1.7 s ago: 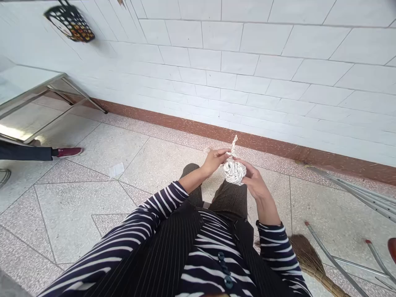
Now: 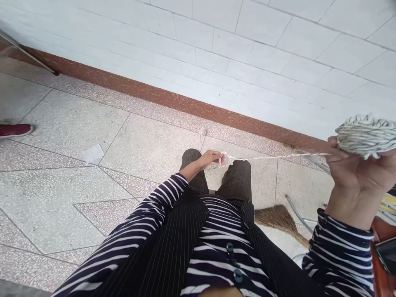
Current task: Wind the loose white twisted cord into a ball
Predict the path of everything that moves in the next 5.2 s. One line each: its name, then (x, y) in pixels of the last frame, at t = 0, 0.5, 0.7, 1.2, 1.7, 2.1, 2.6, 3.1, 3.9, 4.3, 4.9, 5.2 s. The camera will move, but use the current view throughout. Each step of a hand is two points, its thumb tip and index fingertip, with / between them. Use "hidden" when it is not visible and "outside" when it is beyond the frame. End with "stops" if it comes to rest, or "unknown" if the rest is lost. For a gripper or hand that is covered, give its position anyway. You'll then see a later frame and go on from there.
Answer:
white twisted cord ball: (366, 135) (371, 129) (386, 132) outside (365, 152) (306, 138) (264, 128) (288, 128) (284, 135) (288, 136) (278, 140) (275, 143)
left hand: (225, 155)/(225, 159) (237, 176)/(234, 182) (243, 182)/(242, 184) (236, 151)/(237, 143) (223, 113)/(225, 100) (239, 111)/(241, 100) (250, 117)/(252, 103) (249, 113)/(246, 105) (257, 119)/(258, 108) (260, 128)/(263, 119) (246, 132)/(251, 132) (250, 122)/(248, 127)
right hand: (369, 150)/(380, 135) (381, 143)/outside (391, 147)/outside outside (359, 160)/(368, 148) (306, 146)/(305, 130) (269, 140)/(263, 121) (289, 131)/(281, 119) (287, 137)/(275, 127) (291, 136)/(277, 127) (282, 142)/(271, 130) (279, 145)/(270, 133)

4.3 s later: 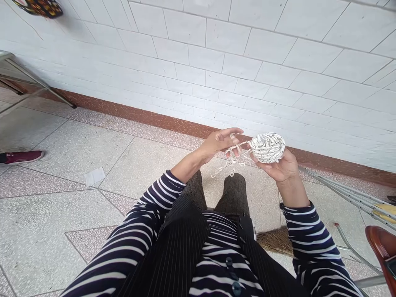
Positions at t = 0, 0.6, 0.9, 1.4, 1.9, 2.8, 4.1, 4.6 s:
white twisted cord ball: (267, 148) (262, 152) (259, 155) (263, 149) (258, 142) (240, 146) (256, 157) (291, 168)
left hand: (242, 142)/(246, 135) (234, 146)/(239, 146) (236, 138)/(236, 142) (224, 143)/(231, 150) (237, 152)/(242, 134) (235, 156)/(235, 138) (230, 143)/(232, 138) (212, 142)/(215, 141)
right hand: (270, 148)/(260, 141) (264, 153)/(255, 144) (263, 156)/(255, 147) (269, 148)/(253, 141) (262, 142)/(253, 137) (238, 156)/(241, 154) (259, 156)/(257, 151) (301, 171)/(293, 159)

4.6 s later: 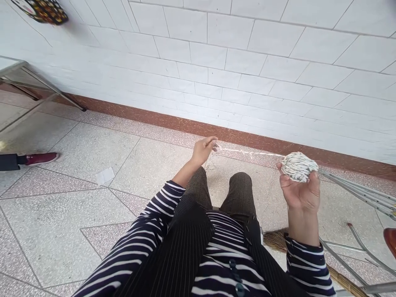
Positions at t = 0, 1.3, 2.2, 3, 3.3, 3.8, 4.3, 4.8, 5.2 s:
white twisted cord ball: (299, 167) (351, 175) (337, 140) (307, 134) (266, 140) (289, 132) (266, 137) (291, 130) (272, 137)
left hand: (216, 141)/(218, 139) (223, 136)/(222, 134) (251, 162)/(251, 167) (232, 157)/(232, 155) (258, 151)/(257, 152) (235, 160)/(235, 165) (250, 148)/(251, 154) (230, 162)/(228, 168) (248, 152)/(249, 153)
right hand: (311, 170)/(301, 157) (379, 193)/(358, 161) (352, 147)/(348, 135) (318, 133)/(311, 131) (268, 138)/(271, 130) (295, 130)/(294, 130) (267, 140)/(269, 128) (296, 131)/(294, 129) (275, 140)/(278, 126)

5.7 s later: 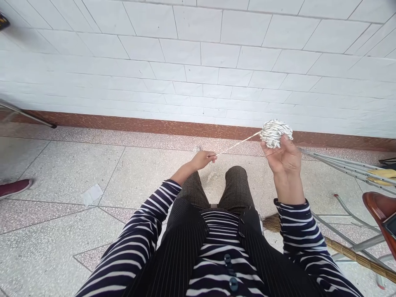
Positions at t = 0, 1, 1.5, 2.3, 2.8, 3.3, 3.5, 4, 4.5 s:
white twisted cord ball: (276, 134) (278, 144) (261, 144) (234, 157) (244, 158) (251, 149) (256, 148) (277, 146) (288, 142)
left hand: (218, 157)/(216, 163) (222, 161)/(225, 154) (243, 153)/(241, 161) (227, 157)/(228, 160) (229, 159)/(230, 159) (227, 166)/(227, 161) (225, 166)/(225, 161) (221, 168)/(220, 171) (215, 164)/(217, 167)
right hand: (281, 134)/(282, 132) (281, 151)/(285, 135) (260, 151)/(267, 134) (232, 165)/(234, 151) (242, 170)/(245, 146) (248, 159)/(251, 140) (255, 156)/(259, 143) (276, 152)/(282, 148) (285, 148)/(294, 142)

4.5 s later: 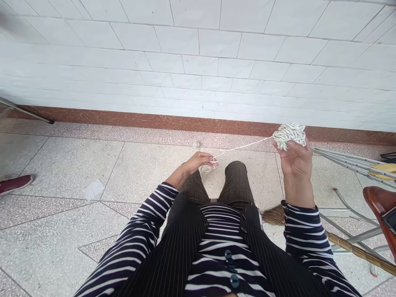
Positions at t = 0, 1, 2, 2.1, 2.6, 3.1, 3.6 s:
white twisted cord ball: (290, 136) (257, 125) (259, 133) (257, 133) (271, 125) (277, 119) (281, 118)
left hand: (214, 159)/(216, 162) (232, 153)/(233, 159) (236, 153)/(236, 157) (233, 154)/(233, 161) (222, 164)/(222, 170) (226, 162)/(227, 163) (226, 162)/(225, 169)
right hand: (286, 142)/(296, 136) (251, 133)/(258, 120) (260, 138)/(262, 123) (261, 138)/(262, 123) (271, 132)/(273, 114) (278, 128)/(283, 106) (286, 122)/(292, 106)

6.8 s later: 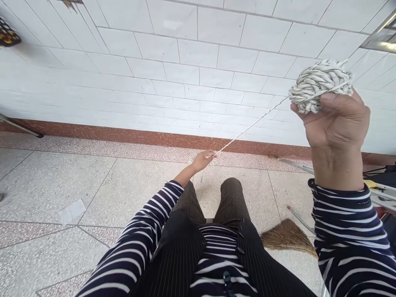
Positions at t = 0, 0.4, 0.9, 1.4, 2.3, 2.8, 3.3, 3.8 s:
white twisted cord ball: (321, 85) (317, 91) (314, 98) (318, 106) (261, 118) (260, 118) (230, 170) (235, 172)
left hand: (216, 156)/(217, 158) (215, 162)/(212, 166) (211, 164)/(210, 165) (199, 150)/(199, 152) (234, 153)/(234, 160) (230, 166)/(228, 172) (225, 161)/(225, 164) (228, 161)/(228, 166)
right hand: (315, 94)/(326, 83) (313, 104)/(326, 96) (308, 105)/(322, 95) (312, 117)/(323, 106) (252, 125)/(260, 111) (250, 127)/(261, 109) (233, 178)/(226, 163) (239, 179)/(232, 161)

